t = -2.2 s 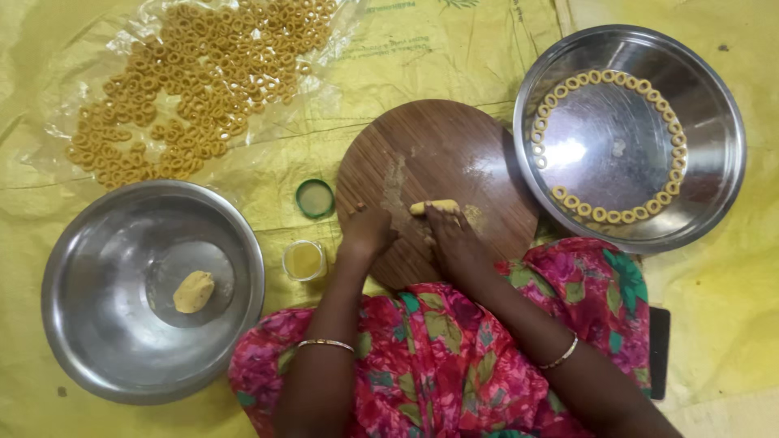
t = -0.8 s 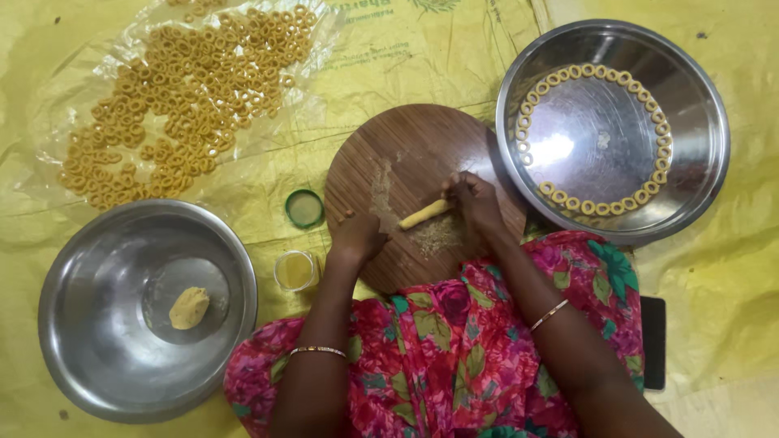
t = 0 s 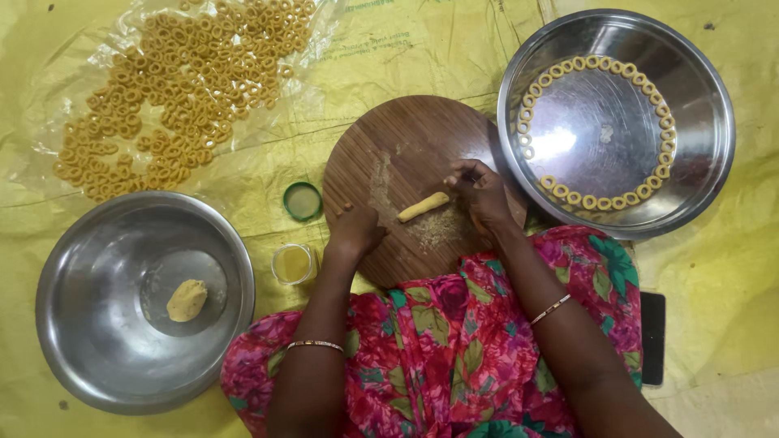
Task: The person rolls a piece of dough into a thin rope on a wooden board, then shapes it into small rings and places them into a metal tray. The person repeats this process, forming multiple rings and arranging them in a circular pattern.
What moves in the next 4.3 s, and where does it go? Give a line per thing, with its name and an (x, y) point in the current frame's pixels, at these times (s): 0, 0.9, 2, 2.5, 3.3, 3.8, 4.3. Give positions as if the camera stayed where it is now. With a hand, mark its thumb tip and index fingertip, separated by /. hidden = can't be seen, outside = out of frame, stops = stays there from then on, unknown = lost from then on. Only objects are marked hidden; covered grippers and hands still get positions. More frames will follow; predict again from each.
small yellow dough roll: (422, 207) (422, 207) (422, 207) (422, 207) (429, 190) (434, 180) hidden
left hand: (389, 233)/(373, 225) (386, 233)/(369, 225) (387, 231)/(370, 228) (387, 231)/(371, 225) (395, 228)/(382, 223) (394, 233)/(382, 228) (403, 242)/(387, 236)
right hand: (449, 181)/(453, 166) (467, 168)/(462, 164) (466, 163)/(464, 157) (463, 163)/(458, 183) (383, 163)/(384, 125) (445, 175)/(444, 163) (396, 154)/(398, 112)

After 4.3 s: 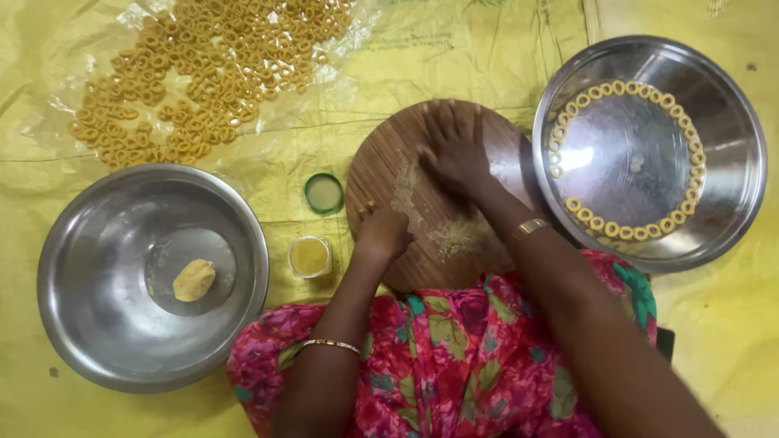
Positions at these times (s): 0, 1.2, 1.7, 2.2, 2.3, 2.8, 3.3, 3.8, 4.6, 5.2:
small yellow dough roll: hidden (439, 207) hidden hidden hidden (461, 188) (454, 180) (463, 182) (461, 194) (460, 203)
right hand: (420, 149)/(428, 107) (421, 232)/(418, 200) (467, 209)/(460, 189) (424, 132)/(444, 95) (426, 169)/(443, 130) (446, 204)/(443, 166) (435, 189)/(440, 152) (465, 189)/(463, 180) (424, 137)/(435, 102) (441, 222)/(447, 181)

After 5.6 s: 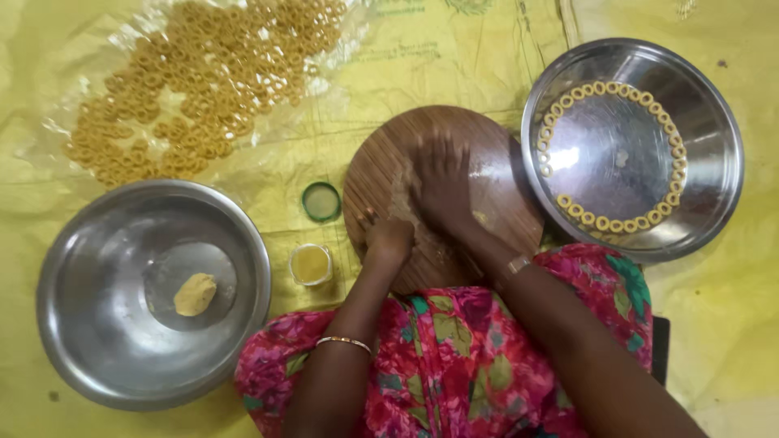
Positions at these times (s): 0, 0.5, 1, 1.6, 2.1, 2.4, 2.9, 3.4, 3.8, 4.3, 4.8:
small yellow dough roll: (461, 204) (461, 194) (462, 200) (464, 206) (453, 157) (458, 200) (450, 187) (443, 175) (436, 166) (439, 173) (440, 190)
left hand: (415, 244)/(402, 232) (413, 244)/(400, 229) (417, 253)/(399, 233) (416, 259)/(396, 234) (418, 259)/(396, 235) (416, 260)/(397, 233) (426, 259)/(398, 230) (421, 254)/(397, 227) stops
right hand: (407, 176)/(421, 135) (469, 197)/(464, 191) (452, 137)/(461, 103) (454, 249)/(458, 210) (427, 154)/(449, 115) (436, 243)/(444, 200) (405, 140)/(427, 100) (416, 204)/(414, 166) (405, 164)/(414, 128) (423, 174)/(426, 139) (433, 213)/(436, 174)

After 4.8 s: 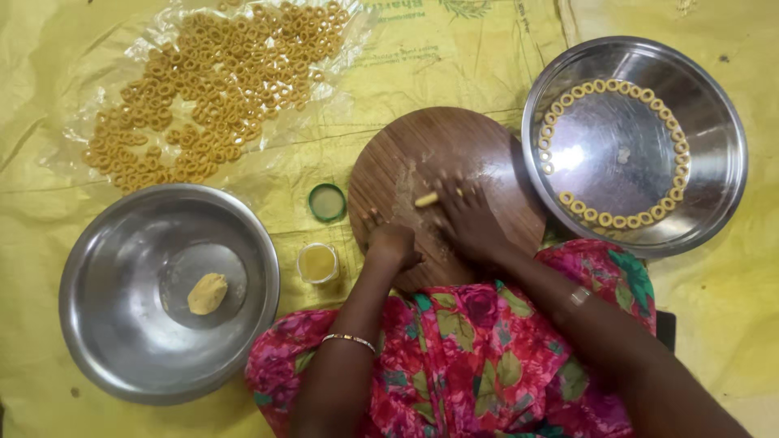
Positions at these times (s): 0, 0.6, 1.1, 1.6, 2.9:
small yellow dough roll: (442, 196) (436, 157) (449, 198) (429, 184) hidden
right hand: (435, 219)/(438, 180) (425, 138)/(436, 102) (435, 233)/(431, 197) (399, 198)/(393, 161) (425, 169)/(434, 132)

